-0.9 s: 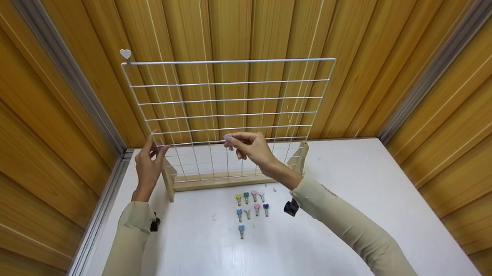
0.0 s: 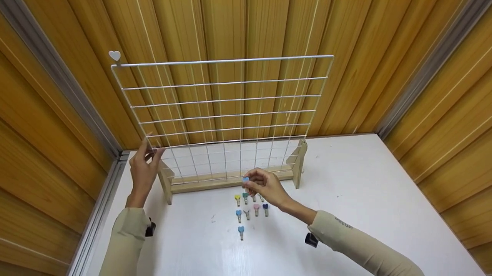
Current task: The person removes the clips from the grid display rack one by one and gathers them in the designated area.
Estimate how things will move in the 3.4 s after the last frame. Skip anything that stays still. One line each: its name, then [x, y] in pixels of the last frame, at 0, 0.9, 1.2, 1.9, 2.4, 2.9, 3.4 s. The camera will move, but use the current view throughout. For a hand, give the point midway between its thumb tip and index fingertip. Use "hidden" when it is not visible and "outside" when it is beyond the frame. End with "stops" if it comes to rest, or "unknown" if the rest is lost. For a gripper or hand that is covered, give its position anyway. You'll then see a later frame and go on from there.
light blue heart clip: [246, 182] [254, 230] stops
right hand: [248, 184] [255, 232] [258, 234] [257, 228] [248, 198] [218, 172] [181, 103]

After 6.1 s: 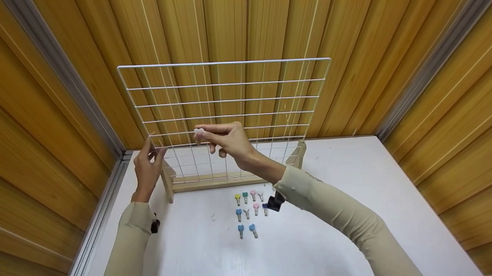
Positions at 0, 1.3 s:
pale pinkish-white heart clip: [199, 135] [259, 192]
right hand: [202, 133] [260, 190]

